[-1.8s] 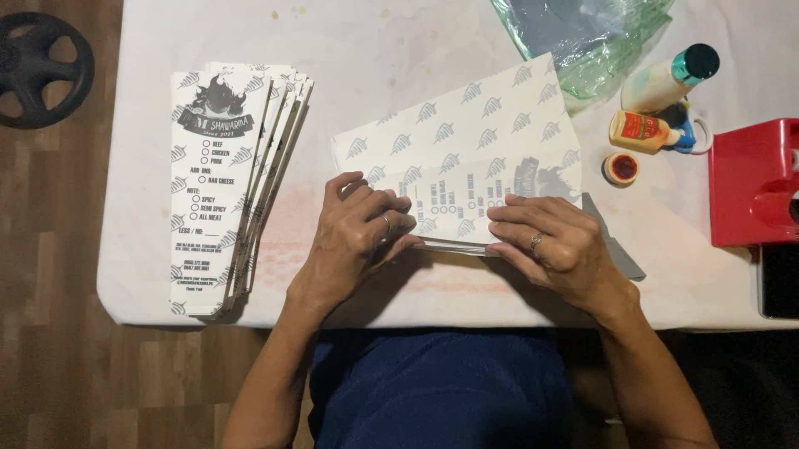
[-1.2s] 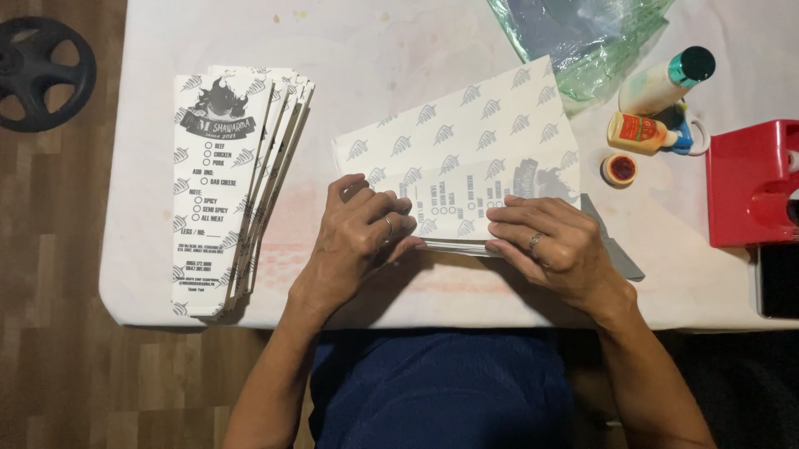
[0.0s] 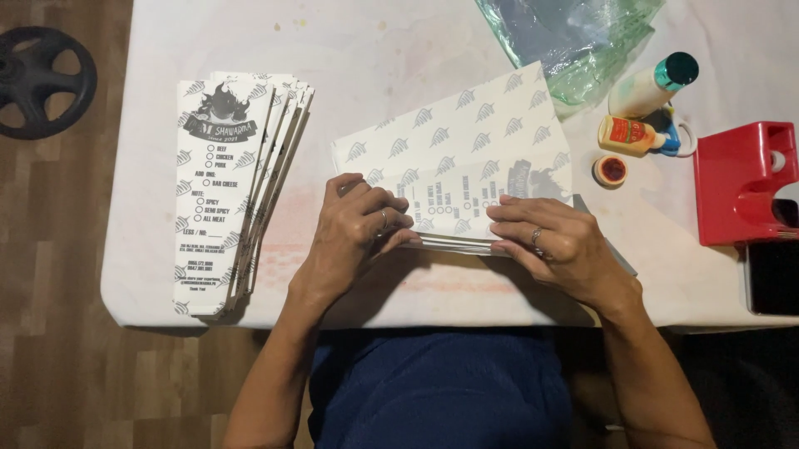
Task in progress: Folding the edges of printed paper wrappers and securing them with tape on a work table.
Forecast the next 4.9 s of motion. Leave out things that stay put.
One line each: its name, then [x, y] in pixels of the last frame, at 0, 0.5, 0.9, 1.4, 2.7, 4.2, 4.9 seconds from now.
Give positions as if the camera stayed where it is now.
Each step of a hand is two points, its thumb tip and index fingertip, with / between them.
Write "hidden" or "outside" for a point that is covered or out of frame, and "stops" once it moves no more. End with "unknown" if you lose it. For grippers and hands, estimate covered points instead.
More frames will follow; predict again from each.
left hand: [422, 233]/[407, 224] [423, 235]/[406, 223] [418, 236]/[405, 223] [419, 233]/[408, 225] [411, 212]/[405, 212] [410, 212]/[401, 217] [419, 228]/[408, 220]
right hand: [492, 238]/[490, 232] [493, 236]/[490, 232] [493, 236]/[492, 233] [515, 234]/[513, 232] [573, 234]/[561, 215] [557, 247]/[557, 225] [558, 225]/[561, 217]

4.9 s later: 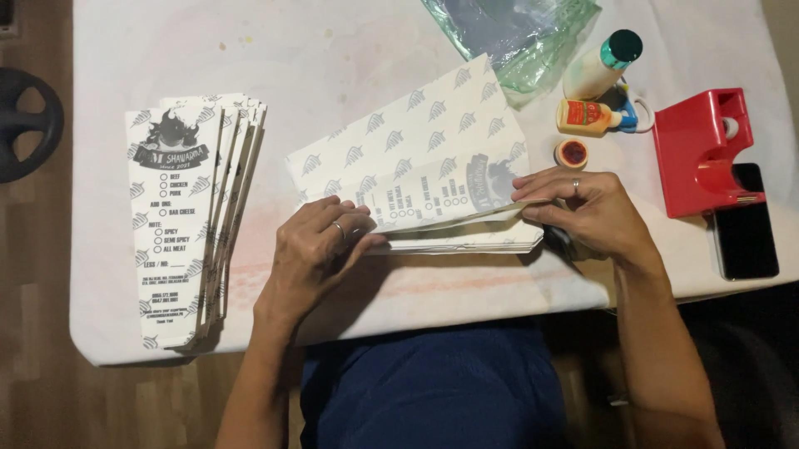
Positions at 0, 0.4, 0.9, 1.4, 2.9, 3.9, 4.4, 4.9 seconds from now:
left hand: [382, 233]/[371, 226] [370, 210]/[362, 215] [363, 202]/[363, 203] [372, 210]/[358, 217] [369, 205]/[361, 210] [333, 244]/[331, 240] [322, 244]/[315, 238] [323, 241]/[317, 244]
right hand: [522, 215]/[523, 206] [509, 204]/[508, 199] [519, 185]/[514, 191] [524, 241]/[509, 209] [507, 199]/[502, 196] [382, 243]/[392, 240] stops

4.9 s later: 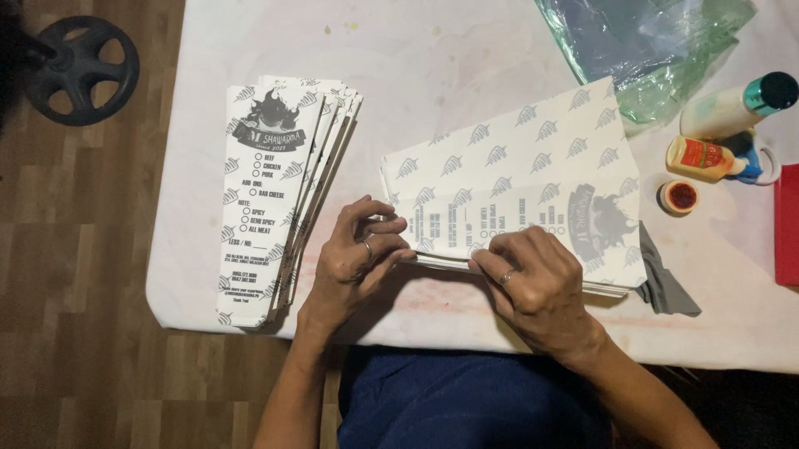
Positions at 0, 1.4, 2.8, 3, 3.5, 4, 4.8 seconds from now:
left hand: [413, 251]/[404, 252] [408, 234]/[390, 235] [478, 318]/[496, 258] [475, 319]/[494, 254] [483, 317]/[503, 256] [483, 319]/[503, 254] [483, 309]/[501, 254]
right hand: [476, 257]/[479, 261] [478, 248]/[478, 240] [534, 258]/[543, 253] [553, 258]/[560, 258] [546, 255]/[556, 255] [566, 258]/[579, 261] [635, 264]/[644, 264]

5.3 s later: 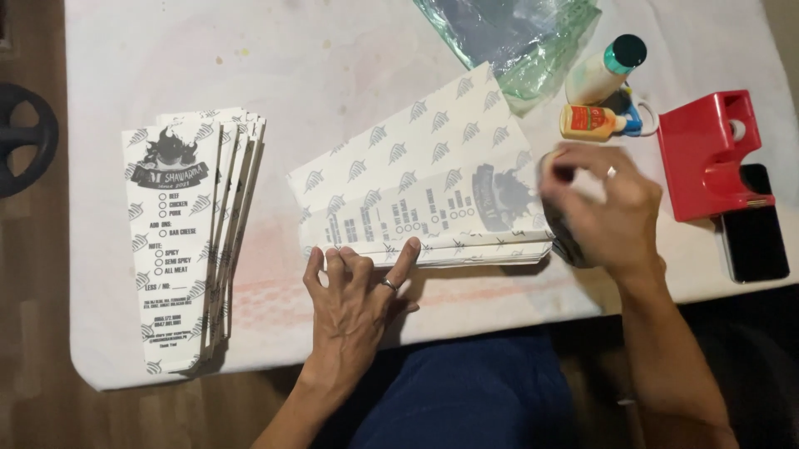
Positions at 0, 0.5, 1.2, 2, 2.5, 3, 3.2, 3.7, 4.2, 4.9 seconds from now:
printed paper wrapper sheet: [424, 180] [419, 178] [423, 181] [421, 179] [415, 181] [412, 190] [411, 194] [419, 184] [413, 182] [412, 182]
small round jar with red center: [558, 171] [525, 232] [521, 233] [366, 250] hidden hidden hidden [269, 251] stops
left hand: [417, 299]/[412, 247] [407, 292]/[409, 244] [409, 286]/[409, 243] [394, 288]/[366, 238] [426, 265]/[414, 249] [308, 253]/[294, 237] [360, 254]/[351, 242] [308, 266]/[297, 251] [402, 278]/[401, 265] [422, 271]/[396, 235]
right hand: [548, 177]/[557, 161] [522, 260]/[515, 235] [514, 254]/[516, 235] [354, 275]/[350, 210] [427, 262]/[427, 253] [429, 262]/[427, 250] [427, 267]/[426, 253] [432, 247]/[430, 246] [421, 234]/[422, 237] [388, 107]/[391, 102]

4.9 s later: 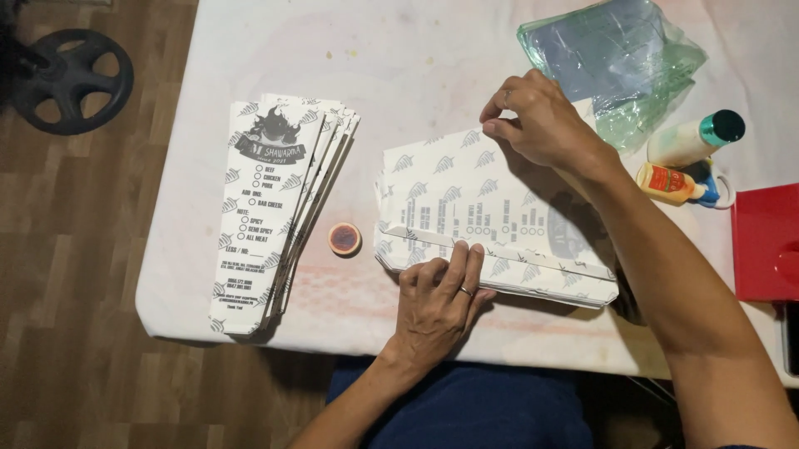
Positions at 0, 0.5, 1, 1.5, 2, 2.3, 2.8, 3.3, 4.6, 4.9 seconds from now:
printed paper wrapper sheet: [497, 203] [502, 230] [497, 232] [501, 231] [506, 232] [504, 240] [503, 236] [498, 236] [478, 232] [489, 230]
left hand: [495, 288]/[478, 249] [494, 287]/[477, 248] [453, 254]/[453, 242] [437, 237]/[439, 236] [441, 239]/[443, 238] [445, 242]/[448, 239] [437, 234]/[460, 234] [454, 241]/[456, 259] [477, 279]/[487, 270] [479, 281]/[492, 272]
right hand: [485, 129]/[487, 125] [492, 246]/[498, 245] [488, 248]/[489, 252] [537, 259]/[534, 260] [566, 262]/[566, 262] [557, 272]/[559, 269] [582, 289]/[582, 275] [572, 281]/[561, 272] [467, 230]/[447, 215] [376, 199]/[360, 196]

